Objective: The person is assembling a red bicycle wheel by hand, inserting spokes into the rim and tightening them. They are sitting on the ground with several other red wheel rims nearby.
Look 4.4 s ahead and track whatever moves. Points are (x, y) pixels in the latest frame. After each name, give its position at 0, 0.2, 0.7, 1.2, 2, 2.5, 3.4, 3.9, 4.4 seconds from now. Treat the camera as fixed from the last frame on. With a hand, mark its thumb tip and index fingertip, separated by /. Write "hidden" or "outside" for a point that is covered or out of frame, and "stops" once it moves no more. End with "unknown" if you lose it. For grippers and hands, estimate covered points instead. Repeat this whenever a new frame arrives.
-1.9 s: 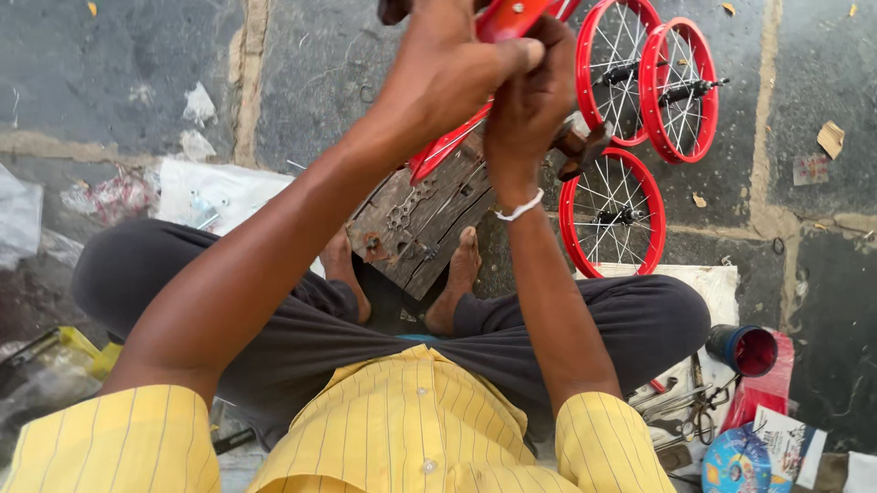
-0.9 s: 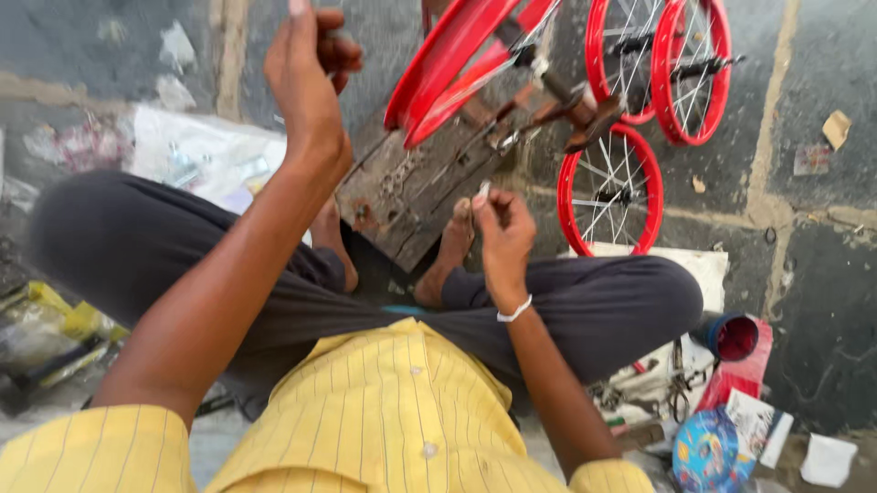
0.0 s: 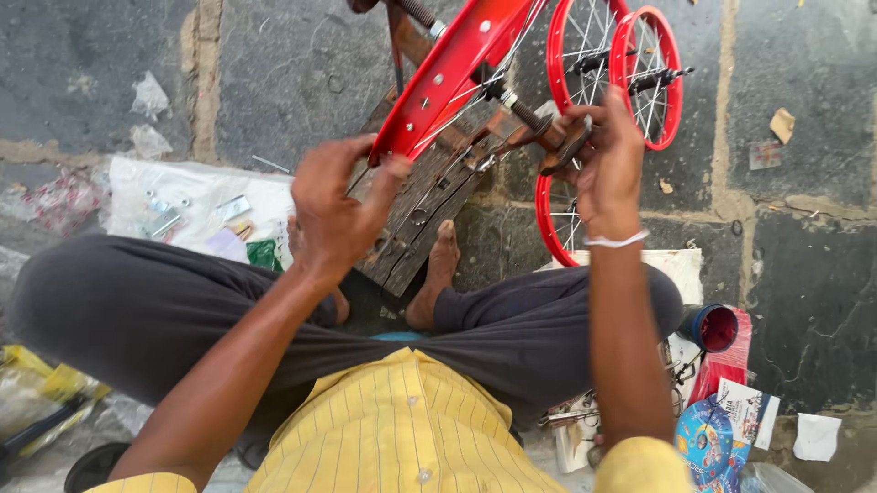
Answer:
red spoked bicycle wheel: (463, 66) (481, 75) (509, 60) (509, 60) (509, 60) (507, 85) (517, 70) (605, 10) outside
rusty truing stand screw knob: (567, 147) (562, 149) (589, 133) (597, 152) (591, 155) (587, 180) (584, 170) (581, 163) (581, 163)
left hand: (400, 157)/(376, 135) outside outside outside outside outside (507, 67)/outside outside outside
right hand: (615, 101)/(577, 116) (561, 116)/(565, 124) (568, 140)/(578, 126) (563, 143)/(565, 138) (532, 185)/(550, 163) (582, 176)/(632, 157) (558, 116)/(625, 84) (608, 201)/(609, 197) (577, 250)/(590, 246)

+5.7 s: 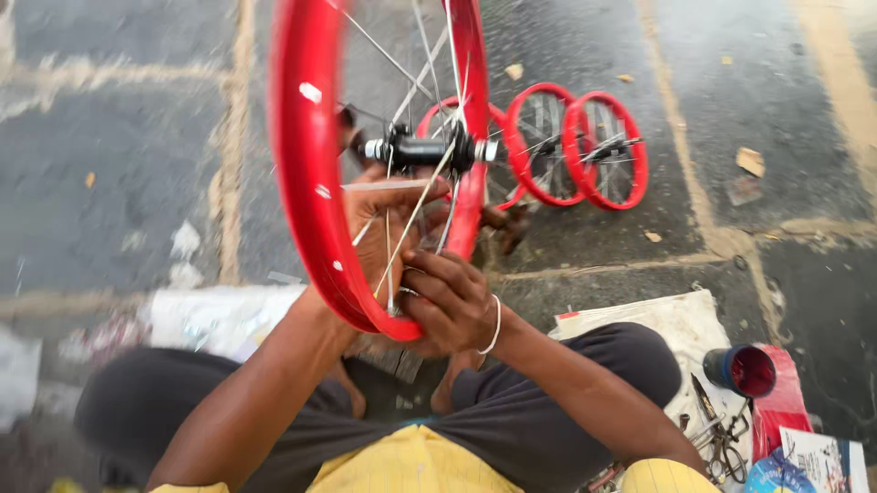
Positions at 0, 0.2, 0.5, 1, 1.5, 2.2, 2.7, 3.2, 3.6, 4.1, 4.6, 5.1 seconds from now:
red spoked bicycle wheel: (391, 148) (407, 245) (400, 287) (399, 250) (427, 187) (471, 184) (465, 187) (463, 191) (455, 186) (456, 181) (456, 180) (424, 165)
rusty truing stand screw knob: (513, 229) (513, 229) (513, 229) (513, 229) (513, 229) (521, 245) (528, 248) (523, 250) (513, 250) (534, 252) (540, 249) (521, 217)
left hand: (426, 178)/(425, 173) (390, 265)/(386, 237) (388, 300)/(354, 250) (396, 268)/(382, 222) (427, 197)/(429, 161) (424, 218)/(447, 164) (420, 219)/(443, 165) (425, 215)/(437, 161) (435, 202)/(438, 159) (436, 193)/(439, 158) (438, 192)/(438, 154) (368, 302)/(363, 303)
right hand: (396, 334)/(412, 292) (451, 288)/(458, 252) (462, 305)/(445, 280) (470, 325)/(442, 297) (599, 224)/(595, 208) (591, 225)/(586, 207) (589, 229)/(584, 212) (565, 245)/(549, 217) (527, 280)/(544, 212) (570, 234)/(563, 212) (549, 268)/(532, 247) (534, 242)/(530, 229)

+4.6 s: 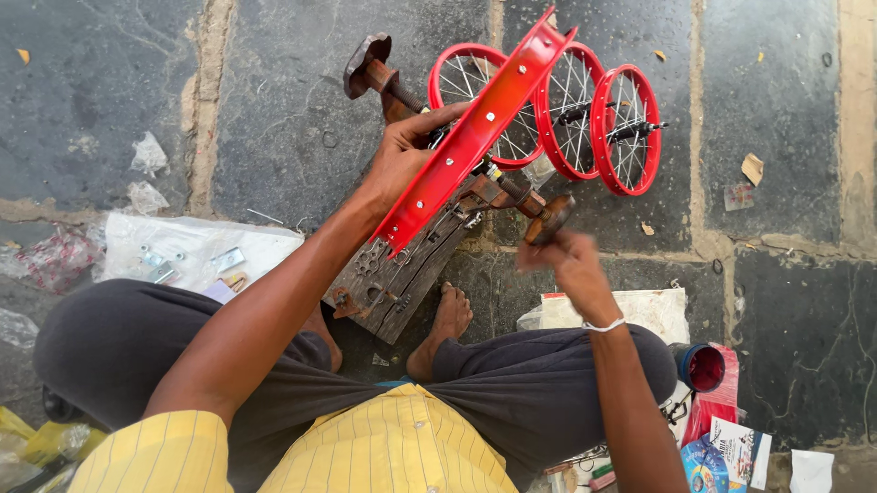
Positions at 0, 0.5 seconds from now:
red spoked bicycle wheel: (474, 134) (442, 112)
rusty truing stand screw knob: (550, 219) (534, 184)
left hand: (462, 145)/(468, 103) (367, 251)/(359, 252)
right hand: (553, 240)/(539, 216) (542, 212)/(539, 197)

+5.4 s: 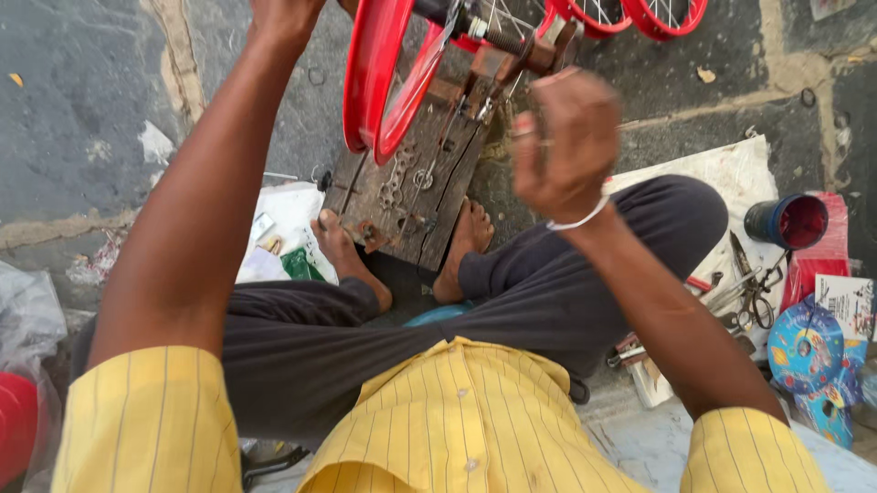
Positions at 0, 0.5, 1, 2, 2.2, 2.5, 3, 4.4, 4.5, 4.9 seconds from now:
red spoked bicycle wheel: (404, 34) (404, 34) (404, 34) (404, 34) (404, 34) (404, 34) (404, 34) (390, 34) (389, 32) (375, 7)
round metal spoke wrench: (423, 178) (423, 178) (431, 200) (447, 245) (439, 255) (436, 252) (437, 241) hidden hidden hidden
rusty truing stand screw knob: (565, 49) (548, 69) stops
right hand: (517, 132)/(528, 99) (558, 16)/(549, 51) (424, 199)/(412, 166) (438, 265)/(444, 245) (429, 275)/(436, 254) (428, 278)/(435, 257) (431, 257)/(441, 236) (425, 77)/(448, 123) (425, 77)/(448, 123) (421, 73)/(445, 112)

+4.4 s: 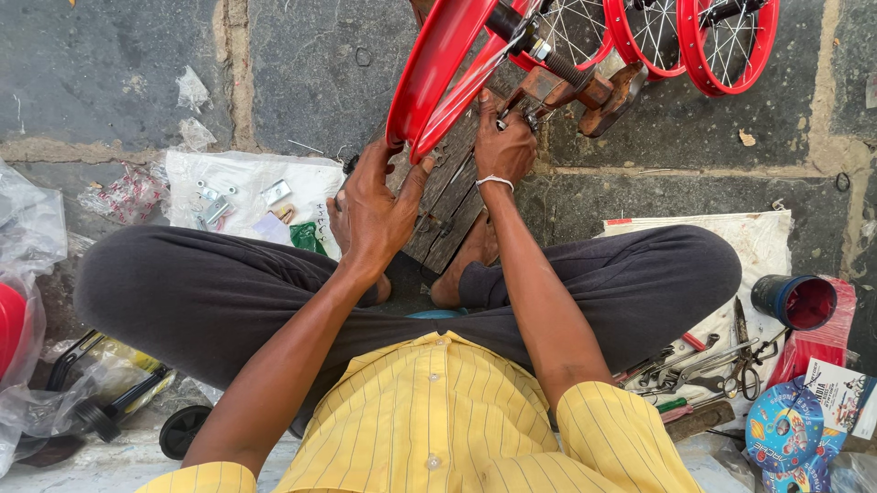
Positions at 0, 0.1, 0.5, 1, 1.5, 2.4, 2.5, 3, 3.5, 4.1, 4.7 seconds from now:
red spoked bicycle wheel: (466, 41) (465, 40) (474, 33) (464, 33) (457, 0) (474, 5) outside outside (468, 18) outside outside
round metal spoke wrench: hidden hidden hidden hidden (473, 130) (450, 81) (447, 74) (459, 73) (471, 72) hidden hidden
left hand: (429, 165)/(405, 140) (431, 164)/(405, 140) (431, 81)/(403, 32) (431, 140)/(403, 116) (391, 153)/(367, 94) (417, 75)/(371, 6) (427, 75)/outside (450, 62)/outside (420, 92)/outside (421, 77)/(383, 14) (439, 56)/outside
right hand: (482, 81)/(495, 130) (482, 81)/(495, 130) (480, 76)/(494, 119) (478, 79)/(495, 132) (466, 141)/(472, 140) (392, 48)/(410, 12) (407, 51)/(435, 14) (402, 28)/(440, 1) (450, 72)/(475, 48) (423, 54)/outside (416, 41)/(430, 11)

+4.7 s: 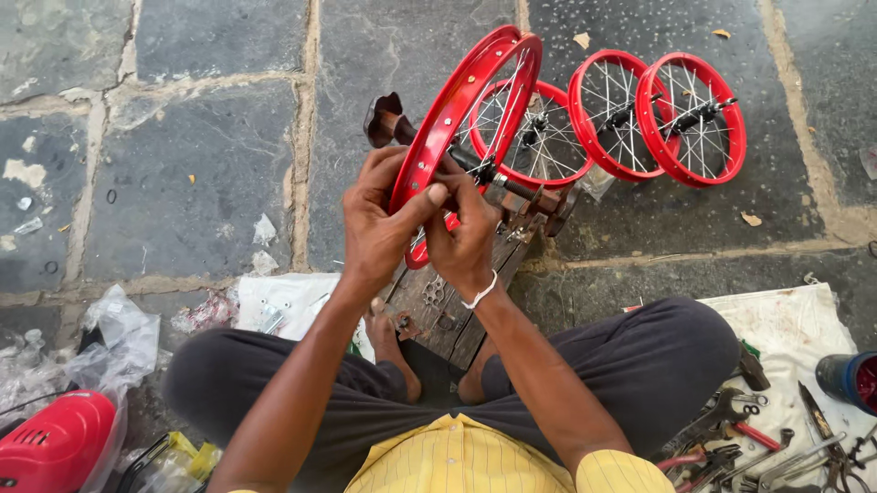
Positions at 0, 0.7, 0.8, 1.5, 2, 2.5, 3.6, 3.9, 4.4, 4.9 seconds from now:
red spoked bicycle wheel: (466, 141) (467, 146) (470, 142) (471, 149) (472, 155) (467, 154) (463, 164) (455, 147) (450, 131) (446, 122)
round metal spoke wrench: hidden (477, 169) (473, 200) (488, 206) (489, 210) (489, 209) (486, 214) (471, 216) hidden hidden
left hand: (441, 184)/(426, 151) (460, 167)/(428, 113) (411, 164)/(416, 146) (392, 233)/(406, 243) (436, 264)/(419, 233) (442, 252)/(428, 238) (438, 254)/(421, 243) (417, 247)/(392, 213) (424, 183)/(398, 145) (425, 177)/(399, 149)
right hand: (429, 176)/(439, 158) (469, 186)/(478, 174) (463, 218)/(473, 206) (484, 220)/(489, 206) (481, 218)/(485, 202) (482, 218)/(486, 202) (477, 218)/(483, 203) (463, 228)/(472, 215) (425, 158)/(418, 130) (424, 150)/(419, 125)

